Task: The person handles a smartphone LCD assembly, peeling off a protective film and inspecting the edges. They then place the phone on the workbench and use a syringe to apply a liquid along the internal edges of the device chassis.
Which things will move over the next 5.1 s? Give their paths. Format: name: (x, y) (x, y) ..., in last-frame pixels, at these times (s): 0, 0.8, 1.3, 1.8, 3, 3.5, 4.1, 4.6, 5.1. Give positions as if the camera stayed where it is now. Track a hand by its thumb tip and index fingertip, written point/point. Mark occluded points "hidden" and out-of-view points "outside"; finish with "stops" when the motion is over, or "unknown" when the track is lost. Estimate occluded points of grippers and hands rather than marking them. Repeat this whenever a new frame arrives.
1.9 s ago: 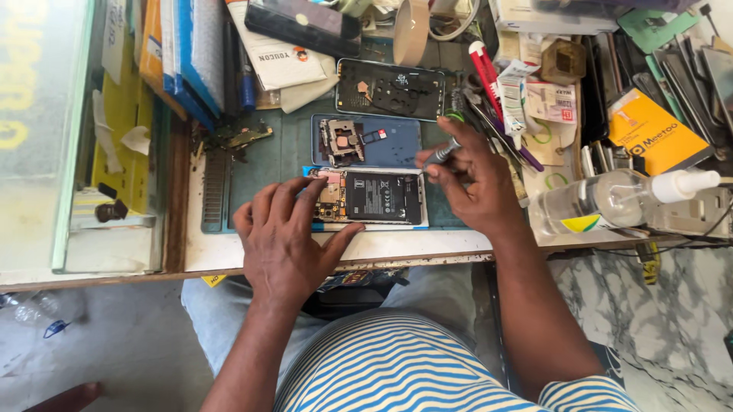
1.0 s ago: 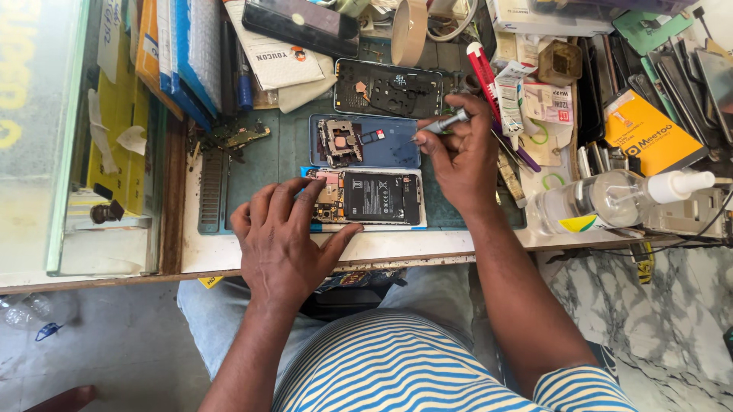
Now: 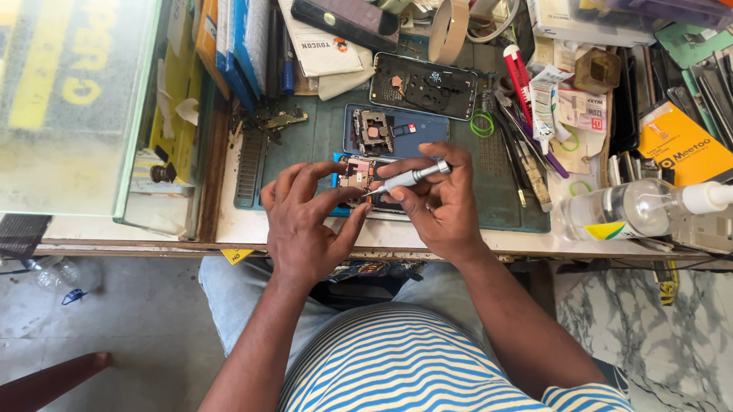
silver precision screwdriver: (409, 179) (406, 179) (407, 178) (490, 173) (469, 202) (463, 196) (454, 202) stops
left hand: (364, 208)/(358, 194) (356, 207)/(359, 197) (358, 207)/(360, 194) (382, 221)/(349, 164) stops
right hand: (397, 192)/(424, 145) (391, 192)/(417, 146) (393, 190)/(419, 142) (469, 182)/(513, 144) (452, 209)/(483, 175) (450, 209)/(463, 168) (445, 209)/(459, 171) stops

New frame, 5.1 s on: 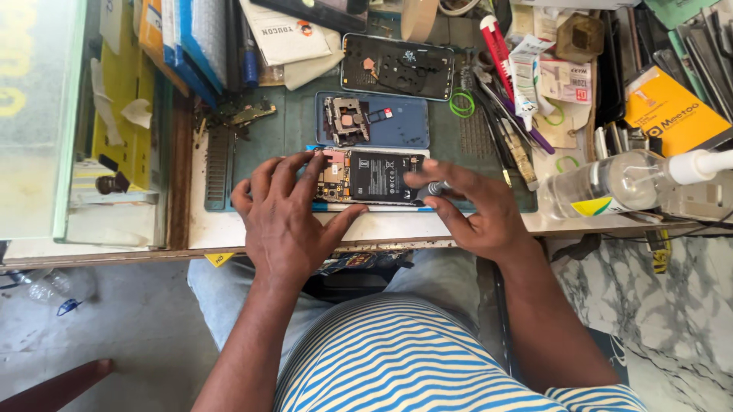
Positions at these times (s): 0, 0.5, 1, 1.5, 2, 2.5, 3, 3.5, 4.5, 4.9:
silver precision screwdriver: (431, 190) (434, 187) (432, 186) (452, 187) (467, 163) (459, 118) (472, 132) (467, 139) (480, 142) (477, 148)
right hand: (422, 199)/(428, 159) (422, 199)/(430, 157) (420, 198)/(430, 153) (444, 193)/(456, 146) (452, 166)/(476, 120) (439, 125)/(467, 84) (454, 131)/(495, 93) (450, 137)/(486, 102) (464, 136)/(498, 108) (458, 146)/(491, 114)

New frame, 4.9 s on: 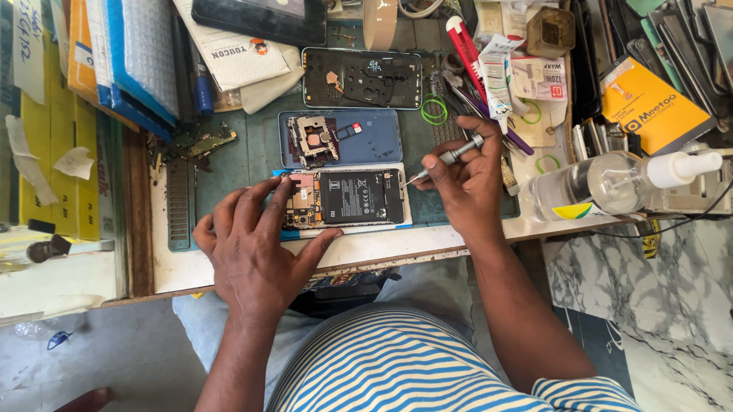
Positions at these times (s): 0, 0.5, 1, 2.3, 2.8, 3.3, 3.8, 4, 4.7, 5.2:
silver precision screwdriver: (449, 158) (448, 160) (446, 165) (450, 168) (447, 168) (422, 172) (427, 169) (432, 170) (424, 172) (454, 145)
left hand: (336, 237)/(285, 182) (336, 237)/(285, 183) (337, 237)/(288, 180) (420, 252)/(390, 191) (415, 244)/(387, 192) (406, 237)/(383, 190) stops
right hand: (428, 158)/(461, 120) (427, 159)/(461, 122) (424, 165)/(460, 128) (428, 167)/(466, 131) (424, 169)/(461, 133) (413, 183)/(420, 133) (414, 188)/(422, 138) (412, 185)/(422, 137) (409, 184)/(421, 138) (429, 153)/(462, 108)

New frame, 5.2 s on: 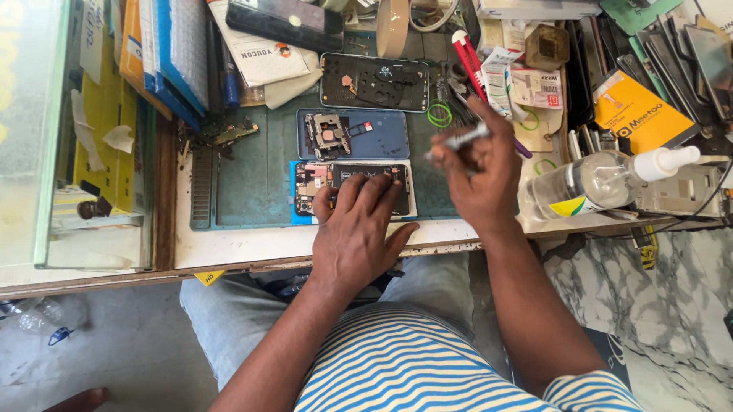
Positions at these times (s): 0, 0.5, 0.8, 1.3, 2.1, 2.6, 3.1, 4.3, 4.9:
silver precision screwdriver: (459, 141) (437, 124) (439, 126) (450, 163) (442, 169) (445, 172) (438, 171) stops
left hand: (414, 229)/(394, 183) (414, 228)/(394, 184) (414, 228)/(393, 184) (398, 208)/(394, 178) (393, 208)/(390, 197) (393, 215)/(391, 205) stops
right hand: (436, 148)/(467, 107) (419, 132)/(448, 86) (423, 131)/(452, 88) (433, 168)/(470, 119) (427, 174)/(461, 123) (424, 176)/(458, 132) (417, 180)/(445, 127) (421, 187)/(430, 143) (422, 188)/(432, 141)

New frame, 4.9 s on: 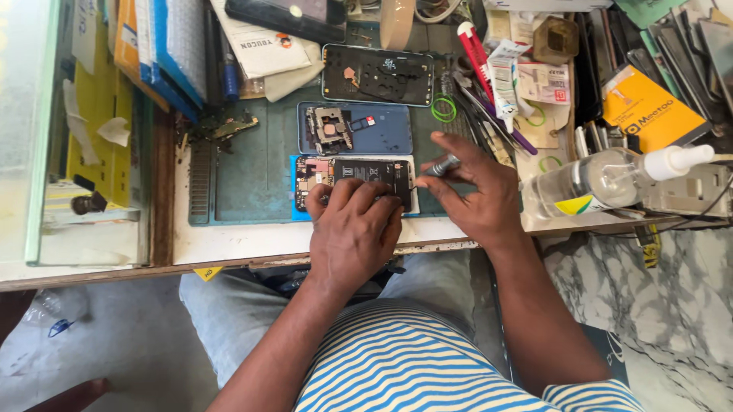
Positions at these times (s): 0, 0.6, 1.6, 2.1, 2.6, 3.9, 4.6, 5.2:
silver precision screwdriver: (439, 169) (456, 179) (450, 181) (445, 185) (460, 177) (452, 146) (429, 147) (425, 141)
left hand: (400, 212)/(397, 202) (402, 209)/(398, 201) (400, 211)/(399, 199) (400, 215)/(400, 202) (404, 214)/(388, 179) (404, 221)/(383, 180) stops
right hand: (426, 183)/(437, 134) (441, 190)/(478, 135) (438, 191)/(468, 135) (431, 198)/(458, 145) (443, 188)/(481, 138) (433, 157)/(474, 108) (422, 162)/(437, 109) (415, 153)/(422, 101)

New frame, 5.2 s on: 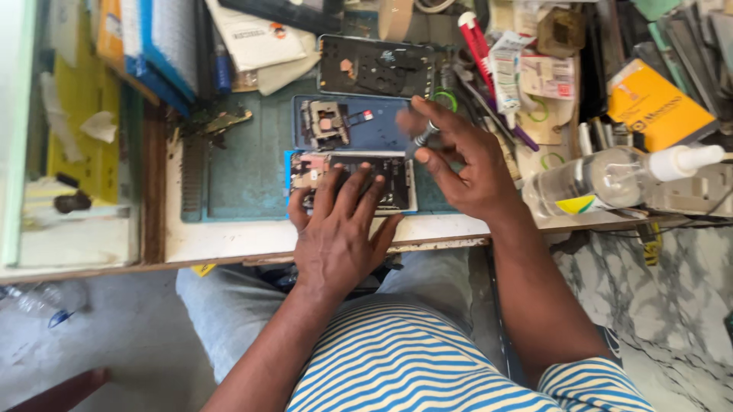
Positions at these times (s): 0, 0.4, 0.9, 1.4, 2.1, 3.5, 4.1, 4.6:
silver precision screwdriver: (421, 138) (427, 133) (425, 130) (422, 139) (429, 136) (343, 112) (345, 134) (330, 181)
black and silver motherboard cover plate: (325, 125) (325, 125) (325, 125) (325, 125) (325, 125) (308, 117) (336, 151) (304, 183)
left hand: (395, 217)/(376, 178) (396, 216)/(377, 177) (394, 217)/(377, 176) (396, 217)/(378, 176) (394, 216)/(376, 175) (280, 191)/(263, 174) (269, 191)/(262, 173) (271, 203)/(268, 179)
right hand: (411, 151)/(418, 96) (411, 152)/(422, 99) (414, 149)/(423, 98) (410, 153)/(415, 100) (412, 152)/(428, 96) (343, 138)/(324, 118) (353, 170)/(342, 142) (323, 212)/(314, 174)

